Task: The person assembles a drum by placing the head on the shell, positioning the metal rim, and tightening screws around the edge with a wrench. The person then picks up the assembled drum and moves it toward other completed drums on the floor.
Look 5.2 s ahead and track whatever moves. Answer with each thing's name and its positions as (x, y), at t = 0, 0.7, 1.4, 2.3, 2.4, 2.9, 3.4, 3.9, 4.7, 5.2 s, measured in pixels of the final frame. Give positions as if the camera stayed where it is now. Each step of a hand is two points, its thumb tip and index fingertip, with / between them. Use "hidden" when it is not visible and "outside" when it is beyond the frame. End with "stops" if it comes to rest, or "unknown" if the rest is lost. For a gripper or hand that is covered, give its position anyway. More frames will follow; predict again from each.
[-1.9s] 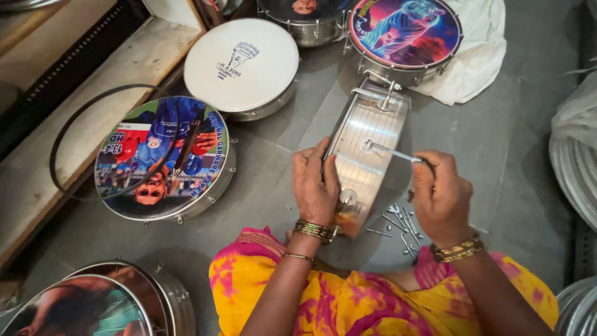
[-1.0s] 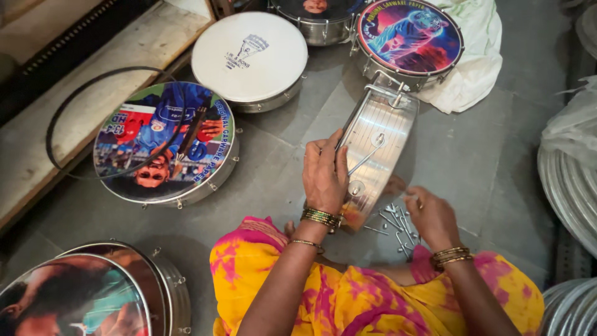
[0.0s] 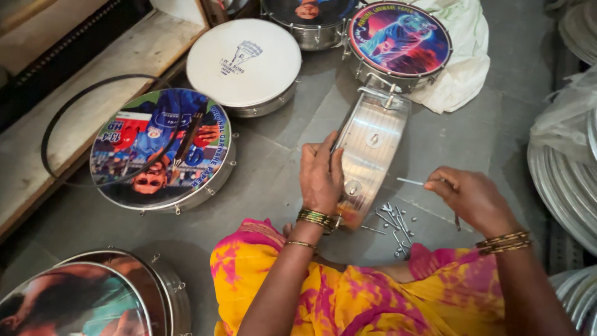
steel drum with green portrait head: (369, 157) (359, 179) (375, 202) (376, 195) (375, 195) (376, 197) (376, 197) (375, 198) stops
small metal wrench: (457, 220) hidden hidden (409, 186) (411, 192) (464, 222) (424, 221) (413, 221) hidden hidden
silver hook bolt: (375, 93) (344, 133) (371, 200) stops
black metal rim hoop: (343, 129) (325, 170) (340, 182) (342, 179) (340, 179) (340, 181) (342, 181) (342, 184) stops
left hand: (340, 151)/(333, 132) (339, 217)/(324, 198) (366, 205)/(367, 189) (376, 203)/(370, 196) stops
right hand: (426, 186)/(430, 184) (375, 145)/(372, 123) (406, 203)/(400, 190) (408, 128)/(404, 141) (420, 152)/(416, 158) (436, 209)/(436, 193) (401, 210)/(401, 197) (403, 217)/(399, 196) (396, 214)/(401, 196) (394, 210)/(403, 198)

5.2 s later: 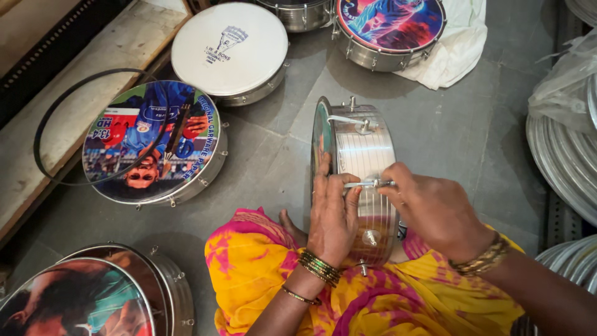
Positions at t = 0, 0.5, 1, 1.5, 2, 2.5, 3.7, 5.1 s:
small metal wrench: hidden (412, 162) (400, 159) (441, 147) (406, 133) (494, 210) (392, 195) (401, 201)
right hand: (379, 190)/(388, 177) (423, 125)/(420, 115) (389, 165)/(394, 151) (432, 149)/(433, 130) (398, 138)/(395, 129) (464, 201)/(451, 204) (396, 203)/(388, 176) (408, 222)/(395, 178)

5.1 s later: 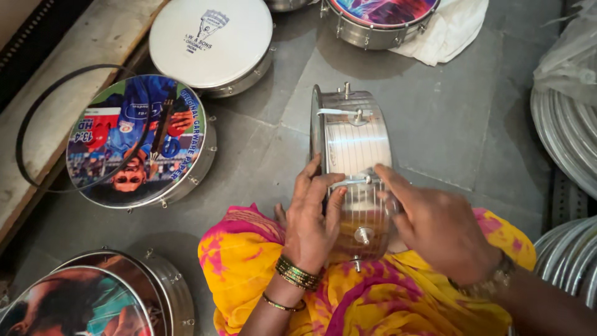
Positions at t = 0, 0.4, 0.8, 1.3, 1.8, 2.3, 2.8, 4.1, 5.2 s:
steel drum with green portrait head: (353, 174) (352, 174) (352, 177) (352, 179) (354, 180) (357, 180) (357, 181) (356, 179) (365, 178)
small metal wrench: (392, 198) (388, 191) (387, 199) (388, 190) (387, 192) (389, 199) (400, 194) (405, 189) (417, 220)
silver hook bolt: (350, 182) (353, 184) (351, 184) (351, 184) (354, 184) (359, 185) (357, 184) (364, 180) (374, 183)
black metal rim hoop: (317, 163) (317, 163) (318, 164) (318, 167) (319, 167) (322, 169) (324, 172) (325, 171) (331, 166)
left hand: (343, 190)/(339, 177) (344, 193)/(342, 179) (342, 192)/(340, 181) (342, 189)/(339, 177) (345, 189)/(342, 177) (349, 191)/(346, 177) (355, 201)/(324, 169) (358, 209)/(330, 176) (359, 189)/(354, 154)
right hand: (399, 219)/(384, 174) (388, 201)/(381, 174) (383, 203)/(380, 174) (381, 200)/(381, 173) (385, 203)/(377, 171) (395, 211)/(382, 174) (391, 203)/(391, 170) (395, 196)/(402, 175) (407, 223)/(401, 178)

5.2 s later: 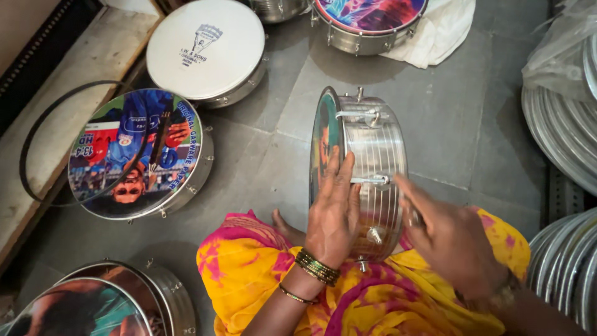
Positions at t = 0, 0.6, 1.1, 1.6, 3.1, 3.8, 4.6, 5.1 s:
steel drum with green portrait head: (359, 175) (362, 180) (356, 186) (359, 174) (371, 169) (372, 170) (371, 171) (363, 171)
small metal wrench: (414, 215) (408, 192) (422, 196) (414, 196) (423, 215) (413, 181) (415, 186) (405, 190)
black metal rim hoop: (326, 166) (329, 171) (322, 178) (327, 169) (339, 158) (339, 160) (337, 160) (329, 160)
left hand: (355, 187)/(348, 153) (361, 190)/(354, 155) (366, 191)/(356, 163) (361, 189)/(352, 157) (362, 182)/(356, 150) (362, 182)/(356, 151) (358, 183)/(350, 153) (346, 191)/(340, 161)
right hand: (405, 218)/(397, 175) (401, 196)/(395, 166) (407, 193)/(405, 168) (407, 201)/(403, 157) (409, 211)/(405, 177) (402, 183)/(404, 164) (401, 181)/(400, 162) (390, 183)/(385, 163)

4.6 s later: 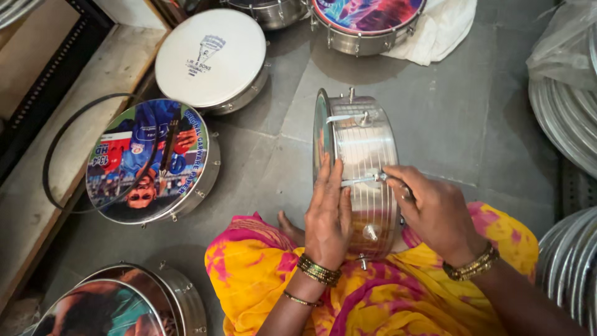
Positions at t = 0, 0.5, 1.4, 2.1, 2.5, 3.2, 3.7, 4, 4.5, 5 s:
steel drum with green portrait head: (357, 175) (351, 176) (346, 176) (344, 177) (340, 176) (340, 176) (346, 178) (347, 174) stops
small metal wrench: (403, 189) (392, 194) (386, 185) (377, 189) (379, 188) (394, 185) (395, 174) (392, 171) (396, 172) (394, 133)
silver hook bolt: (359, 180) (350, 182) (340, 183) (339, 188) (333, 185) (333, 184) (319, 186) (311, 190) (309, 227) (292, 182)
black metal rim hoop: (324, 165) (317, 166) (309, 169) (309, 170) (305, 169) (305, 169) (311, 169) (315, 162) (312, 153) (312, 137)
left hand: (345, 188)/(336, 158) (336, 196)/(327, 167) (328, 194)/(318, 165) (326, 200)/(318, 172) (320, 197)/(311, 170) (322, 197)/(318, 174) (310, 195)/(309, 189) (303, 198)/(307, 194) (330, 208)/(314, 211) (299, 151)/(294, 134)
right hand: (388, 185)/(387, 165) (377, 187)/(371, 167) (372, 185)/(369, 170) (366, 188)/(364, 169) (364, 187)/(362, 171) (395, 188)/(390, 181) (375, 171)/(369, 149) (370, 169)/(362, 149) (374, 169)/(365, 150) (370, 133)/(366, 116)

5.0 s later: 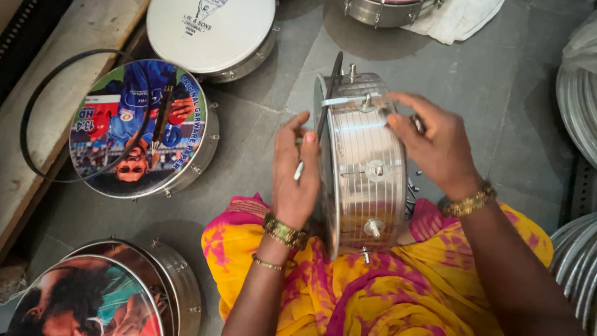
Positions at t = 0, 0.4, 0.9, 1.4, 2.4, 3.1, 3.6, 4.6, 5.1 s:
small metal wrench: (417, 123) (403, 101) (397, 100) (382, 97) (381, 108) (382, 91) (382, 94) (388, 100) (385, 100)
silver hook bolt: (298, 171) (330, 124) (326, 120) (333, 120) (334, 119) (335, 118) (336, 119) (335, 116) (335, 114)
black metal rim hoop: (325, 121) (330, 135) (320, 143) (321, 148) stops
left hand: (309, 137)/(304, 117) (334, 106)/(327, 101) (349, 111)/(325, 95) (340, 121)/(323, 96) (341, 122)/(316, 94) (341, 120)/(318, 96) (342, 120)/(320, 96) (342, 117)/(319, 94) (342, 114)/(318, 94)
right hand: (390, 121)/(387, 102) (383, 106)/(377, 93) (377, 103)/(369, 91) (375, 105)/(373, 92) (378, 118)/(372, 94) (377, 104)/(374, 90) (376, 105)/(374, 92) (386, 108)/(374, 79) (383, 107)/(371, 79)

